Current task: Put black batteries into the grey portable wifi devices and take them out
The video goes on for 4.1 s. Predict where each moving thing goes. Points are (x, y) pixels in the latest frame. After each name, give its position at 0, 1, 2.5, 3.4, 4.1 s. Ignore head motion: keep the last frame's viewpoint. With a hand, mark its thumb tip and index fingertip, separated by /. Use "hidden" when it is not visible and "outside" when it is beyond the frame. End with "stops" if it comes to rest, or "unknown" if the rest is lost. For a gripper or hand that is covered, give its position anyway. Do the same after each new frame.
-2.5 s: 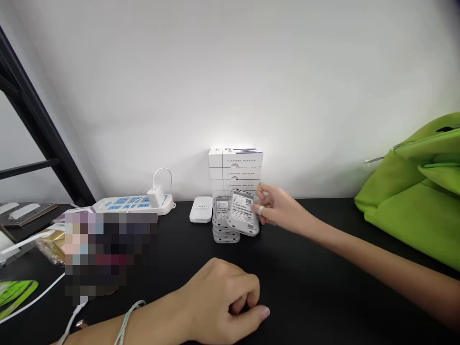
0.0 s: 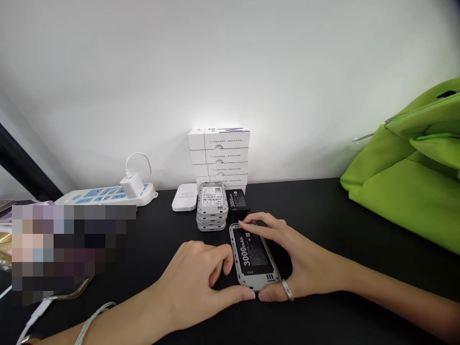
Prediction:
grey portable wifi device: (254, 257) (258, 202) stops
grey portable wifi device: (212, 198) (212, 198) (249, 259) (254, 259) (261, 270)
black 3000mAh battery: (254, 253) (257, 200) stops
black 3000mAh battery: (236, 200) (236, 200) (238, 201) (252, 247) (260, 263)
left hand: (253, 294)/(222, 279) (243, 278)/(222, 283) (246, 294)/(218, 286) (249, 295)/(220, 283) (251, 294)/(221, 286)
right hand: (265, 302)/(238, 225) (241, 180)/(254, 180) (242, 215)/(236, 197) (258, 268)/(245, 224) (274, 318)/(240, 231)

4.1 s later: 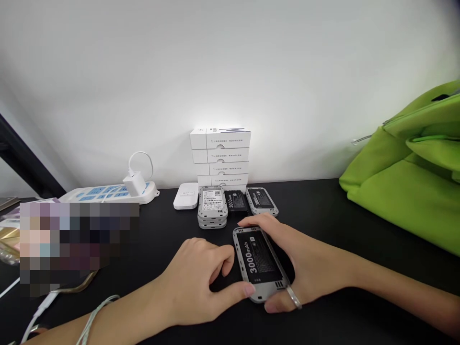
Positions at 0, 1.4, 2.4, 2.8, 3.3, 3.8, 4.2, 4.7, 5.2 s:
grey portable wifi device: (260, 264) (279, 199) stops
grey portable wifi device: (212, 202) (210, 204) (250, 254) (250, 253) (248, 253) (249, 253) (249, 252) (250, 255) (309, 242)
black 3000mAh battery: (259, 258) (279, 197) stops
black 3000mAh battery: (236, 200) (236, 200) (236, 200) (236, 200) (238, 202) (248, 234) (249, 246) (251, 250) (308, 238)
left hand: (251, 287)/(221, 280) (231, 267)/(216, 281) (255, 294)/(219, 275) (251, 291)/(220, 275) (249, 292)/(220, 276) (250, 290)/(219, 276) (248, 289)/(219, 275) (251, 287)/(220, 277) (250, 285)/(222, 276)
right hand: (272, 310)/(240, 228) (214, 232)/(208, 186) (265, 316)/(241, 218) (239, 218)/(234, 192) (236, 215)/(234, 185) (253, 258)/(247, 215) (254, 278)/(240, 225) (256, 301)/(233, 228) (328, 268)/(288, 222)

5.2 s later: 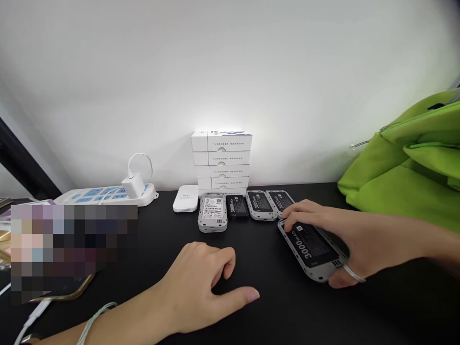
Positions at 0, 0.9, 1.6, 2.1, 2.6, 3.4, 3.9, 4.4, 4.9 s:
grey portable wifi device: (213, 210) (213, 210) (209, 211) (251, 244) (255, 272) (253, 271) (252, 269) (266, 271) (284, 255)
black 3000mAh battery: (237, 206) (237, 206) (237, 206) (237, 206) (237, 206) (247, 219) (252, 261) (265, 263) (285, 250)
left hand: (254, 291)/(224, 283) (233, 271)/(222, 282) (230, 268)/(217, 281) (251, 284)/(214, 278) (262, 335)/(235, 245) (255, 327)/(231, 219) (257, 326)/(232, 214) (259, 332)/(241, 224) (240, 280)/(228, 286)
right hand: (332, 274)/(290, 226) (289, 305)/(253, 262) (206, 235)/(207, 182) (262, 284)/(240, 195) (267, 294)/(238, 215) (251, 239)/(247, 197) (261, 297)/(243, 232) (280, 320)/(243, 238) (295, 287)/(264, 239)

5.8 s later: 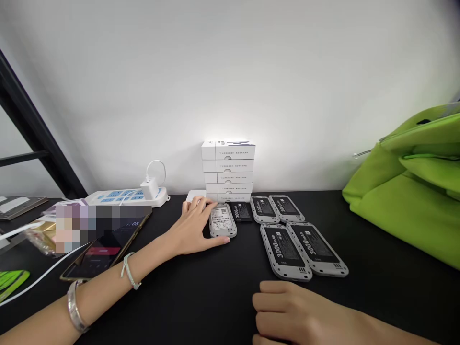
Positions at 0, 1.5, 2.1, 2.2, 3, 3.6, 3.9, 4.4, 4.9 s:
grey portable wifi device: (285, 251) (285, 251) (285, 251) (285, 251) (285, 251) (285, 251) (282, 245) (244, 255) (226, 226)
grey portable wifi device: (223, 220) (235, 248) (234, 246) (234, 246) (282, 198) stops
black 3000mAh battery: (284, 246) (284, 246) (284, 246) (284, 246) (284, 246) (284, 246) (282, 245) (246, 253) (248, 205)
black 3000mAh battery: (241, 212) (244, 205) (232, 239) (233, 241) (281, 195) (282, 200) stops
left hand: (229, 237)/(222, 204) (238, 292)/(228, 212) (239, 285)/(219, 199) (239, 284)/(219, 199) (236, 244)/(228, 209) (240, 256)/(240, 244) (244, 268)/(245, 247) (251, 298)/(235, 217) (233, 247)/(220, 205)
right hand: outside (244, 221)/(237, 188) (238, 257)/(228, 214) (239, 267)/(225, 216) (289, 211)/(287, 191) (293, 233)/(284, 209) (292, 287)/(276, 234) (232, 251)/(245, 237) (240, 205)/(242, 200)

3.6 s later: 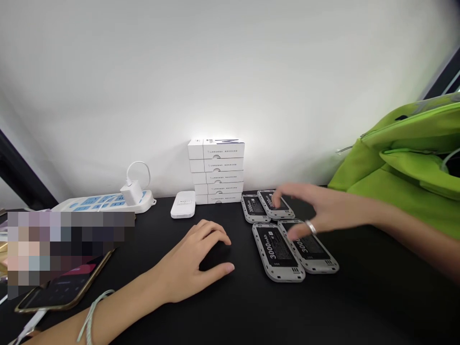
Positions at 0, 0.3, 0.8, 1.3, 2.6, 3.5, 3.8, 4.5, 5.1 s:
grey portable wifi device: (254, 207) (254, 207) (254, 207) (254, 207) (254, 207) (254, 207) (255, 209) (256, 212) (252, 284)
grey portable wifi device: (309, 247) (309, 247) (309, 247) (309, 247) hidden (205, 229) (208, 220) (205, 215) (205, 215)
grey portable wifi device: (277, 251) (276, 252) (239, 267) (218, 233) (211, 234) stops
black 3000mAh battery: (254, 205) (254, 205) (254, 205) (254, 205) (254, 205) hidden hidden (255, 211) (250, 278)
black 3000mAh battery: (308, 244) (308, 244) (308, 244) (308, 244) hidden (228, 204) (228, 208) stops
black 3000mAh battery: (276, 246) (275, 247) (239, 261) (239, 207) (228, 214) (228, 214) hidden hidden hidden
left hand: (232, 265)/(232, 250) (237, 277)/(237, 253) (245, 311)/(226, 221) (224, 254)/(210, 208) (250, 305)/(242, 235) (230, 250)/(202, 198) (222, 234)/(203, 203) (218, 239)/(217, 214) (263, 344)/(236, 232)
right hand: (286, 235)/(276, 209) (287, 293)/(269, 236) (223, 260)/(237, 242) (231, 208)/(233, 202) unknown

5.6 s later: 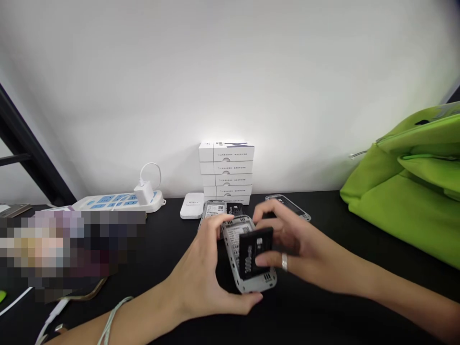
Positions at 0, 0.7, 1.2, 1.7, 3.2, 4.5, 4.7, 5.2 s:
grey portable wifi device: (248, 254) (217, 212) (216, 221) stops
grey portable wifi device: (287, 216) (287, 216) (287, 216) (287, 216) hidden (256, 268) (254, 275) (250, 271)
grey portable wifi device: (289, 206) (289, 206) (287, 208) (286, 209) (219, 215) (218, 207) stops
black 3000mAh battery: (255, 253) (239, 211) (237, 210) (237, 210) (237, 210) hidden hidden hidden
black 3000mAh battery: (288, 205) (288, 205) (288, 206) (287, 206) (250, 211) (238, 208) stops
left hand: (251, 290)/(233, 217) (217, 222)/(211, 206) (219, 225)/(209, 199) (239, 259)/(247, 235) (224, 229)/(205, 200) (263, 328)/(252, 238) (262, 327)/(249, 236) (256, 322)/(241, 233)
right hand: (258, 253)/(263, 223) (239, 225)/(234, 207) (253, 221)/(243, 190) (292, 232)/(271, 192) (244, 205)/(253, 199) (262, 308)/(255, 255) (247, 279)/(250, 255) (238, 265)/(262, 250)

